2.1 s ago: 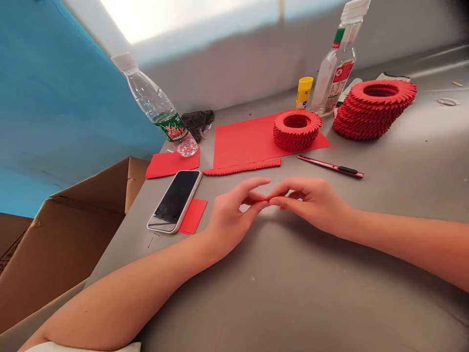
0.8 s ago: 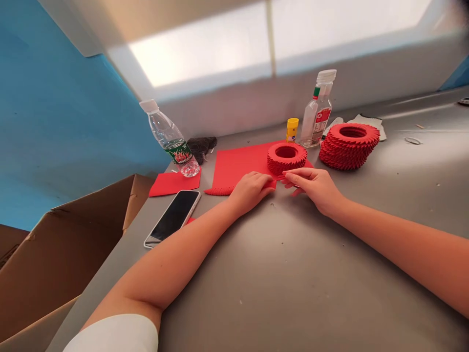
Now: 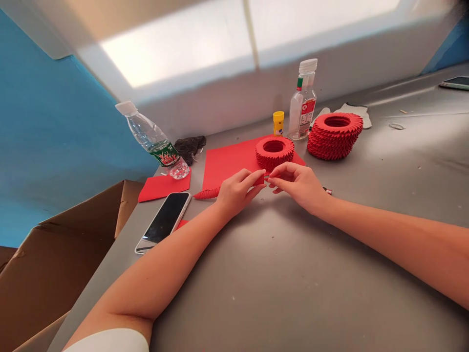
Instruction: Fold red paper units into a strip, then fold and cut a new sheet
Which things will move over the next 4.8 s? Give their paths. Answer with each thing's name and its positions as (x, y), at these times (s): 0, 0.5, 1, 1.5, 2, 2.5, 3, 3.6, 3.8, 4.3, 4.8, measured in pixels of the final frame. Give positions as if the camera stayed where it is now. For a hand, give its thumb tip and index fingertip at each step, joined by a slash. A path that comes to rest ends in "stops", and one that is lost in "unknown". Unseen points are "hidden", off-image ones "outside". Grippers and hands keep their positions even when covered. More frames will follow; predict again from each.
strip of interlocked red paper units: (218, 192) (217, 191) (216, 189) (217, 189) (218, 191) (238, 190) stops
small red paper rectangle: (182, 224) (182, 224) (182, 224) (182, 224) (182, 224) (182, 224) (179, 239) (187, 224) (188, 227) (194, 229) (227, 204)
left hand: (263, 185)/(263, 172) (263, 186)/(265, 174) (262, 186)/(266, 174) (263, 187)/(265, 176) (267, 191)/(267, 180) (205, 187)/(198, 165) (169, 247)/(152, 219) (166, 247)/(146, 218) (168, 246)/(148, 219) (195, 264)/(203, 240) (218, 209)/(217, 190)
right hand: (271, 178)/(271, 177) (271, 178)/(271, 179) (269, 181)/(268, 177) (271, 180)/(271, 186) (269, 185)/(269, 190) (267, 181)/(277, 196) (179, 251)/(185, 233) (189, 228)/(181, 207) (193, 227)/(182, 204) (201, 216)/(200, 216) (232, 199)/(235, 196)

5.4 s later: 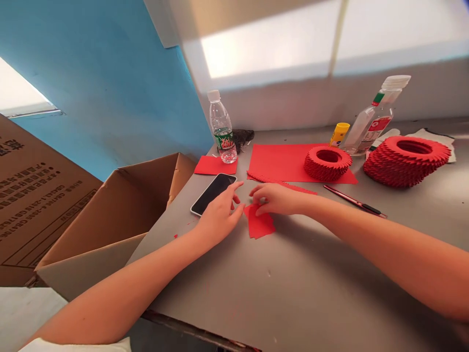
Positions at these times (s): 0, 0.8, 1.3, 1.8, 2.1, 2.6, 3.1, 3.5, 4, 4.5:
small red paper rectangle: (259, 217) (269, 201) (274, 198) (273, 201) (273, 199) (273, 198) (273, 202) (274, 203) (274, 205) (273, 218)
left hand: (243, 205)/(244, 184) (256, 202)/(270, 195) (263, 204)/(273, 187) (258, 199)/(271, 192) (261, 200)/(266, 187) (266, 198)/(268, 199) (263, 200)/(267, 196) (259, 203)/(263, 200) (266, 204)/(265, 202) (278, 214)/(276, 227)
right hand: (261, 213)/(262, 212) (274, 203)/(274, 195) (280, 199)/(271, 193) (284, 198)/(279, 197) (283, 199)/(282, 202) (282, 198)/(286, 203) (286, 202)/(277, 196) (291, 203)/(280, 201) (285, 205)/(280, 203) (282, 214)/(280, 212)

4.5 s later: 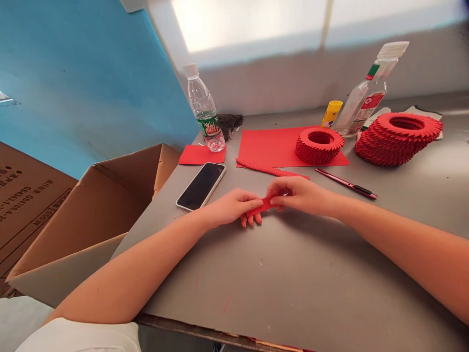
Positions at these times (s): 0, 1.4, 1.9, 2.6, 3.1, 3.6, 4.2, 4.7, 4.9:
small red paper rectangle: (263, 205) (263, 206) (267, 199) (270, 201) (263, 191) (264, 186) (264, 194) stops
left hand: (268, 202)/(266, 215) (268, 200)/(268, 213) (267, 199)/(263, 209) (265, 199)/(272, 193) (259, 192)/(263, 189) (261, 194)/(264, 192) (267, 198)/(261, 193) (264, 199)/(260, 198) (263, 199)/(261, 200)
right hand: (273, 201)/(270, 199) (266, 198)/(268, 203) (268, 188)/(271, 195) (270, 186)/(274, 195) (268, 198)/(259, 188) (268, 192)/(267, 194) (269, 192)/(268, 196) (268, 194)/(272, 195) (268, 195)/(273, 195)

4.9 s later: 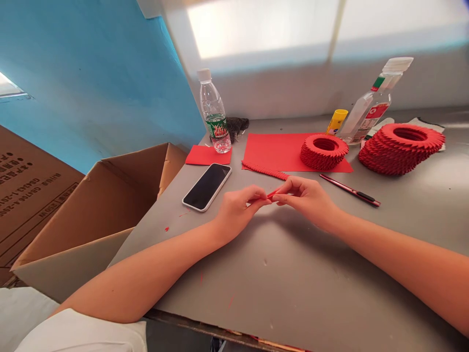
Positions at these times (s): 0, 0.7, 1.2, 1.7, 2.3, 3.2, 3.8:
small red paper rectangle: (270, 197) (272, 199) (271, 200) (271, 193) (266, 203) (269, 209) (270, 208)
left hand: (269, 201)/(267, 201) (269, 202)/(271, 200) (271, 203)/(273, 199) (264, 195)/(267, 181) (269, 207)/(275, 187) (268, 207)/(263, 209) (269, 211)/(266, 204)
right hand: (275, 197)/(279, 198) (273, 199)/(273, 200) (274, 201)/(275, 202) (280, 189)/(269, 194) (276, 201)/(267, 200) (284, 206)/(280, 213) (280, 215)/(272, 207)

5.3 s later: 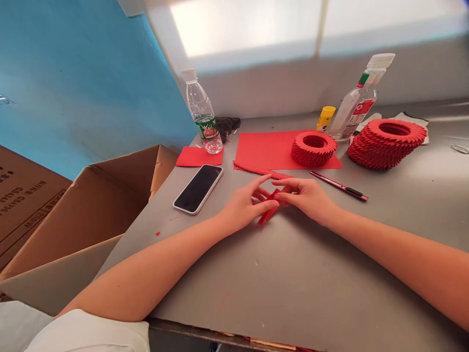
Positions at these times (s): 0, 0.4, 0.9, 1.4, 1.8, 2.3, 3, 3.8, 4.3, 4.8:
small red paper rectangle: (272, 202) (273, 193) (276, 187) (274, 188) (274, 192) (276, 184) (275, 195) (273, 196) (273, 196) (278, 195)
left hand: (276, 202)/(272, 175) (251, 195)/(264, 181) (277, 182)/(276, 188) (277, 185)/(275, 193) (278, 187)/(277, 193) (276, 183)/(273, 187) (275, 193)/(271, 195) (274, 193)/(274, 193) (274, 193)/(273, 194) (275, 196)/(271, 191)
right hand: (276, 195)/(271, 184) (283, 186)/(278, 180) (289, 185)/(283, 189) (282, 181)/(280, 186) (279, 184)/(280, 187) (285, 177)/(283, 180) (283, 191)/(283, 195) (286, 199)/(276, 202) (286, 200)/(277, 202) unknown

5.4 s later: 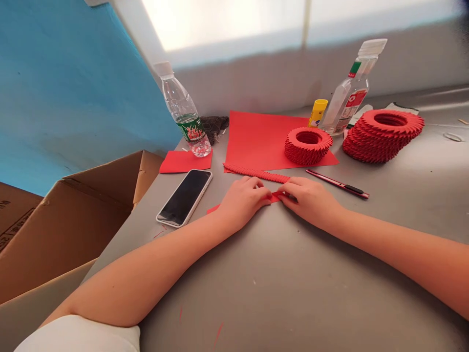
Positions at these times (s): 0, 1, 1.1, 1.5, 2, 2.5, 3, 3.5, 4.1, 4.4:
right hand: (283, 195)/(280, 197) (284, 200)/(276, 200) (284, 200)/(276, 200) (282, 201)/(274, 200) (283, 202)/(273, 202) (295, 202)/(284, 205) (290, 205)/(278, 207) (282, 205)/(278, 207) (286, 205)/(278, 209) (290, 209)/(287, 214)

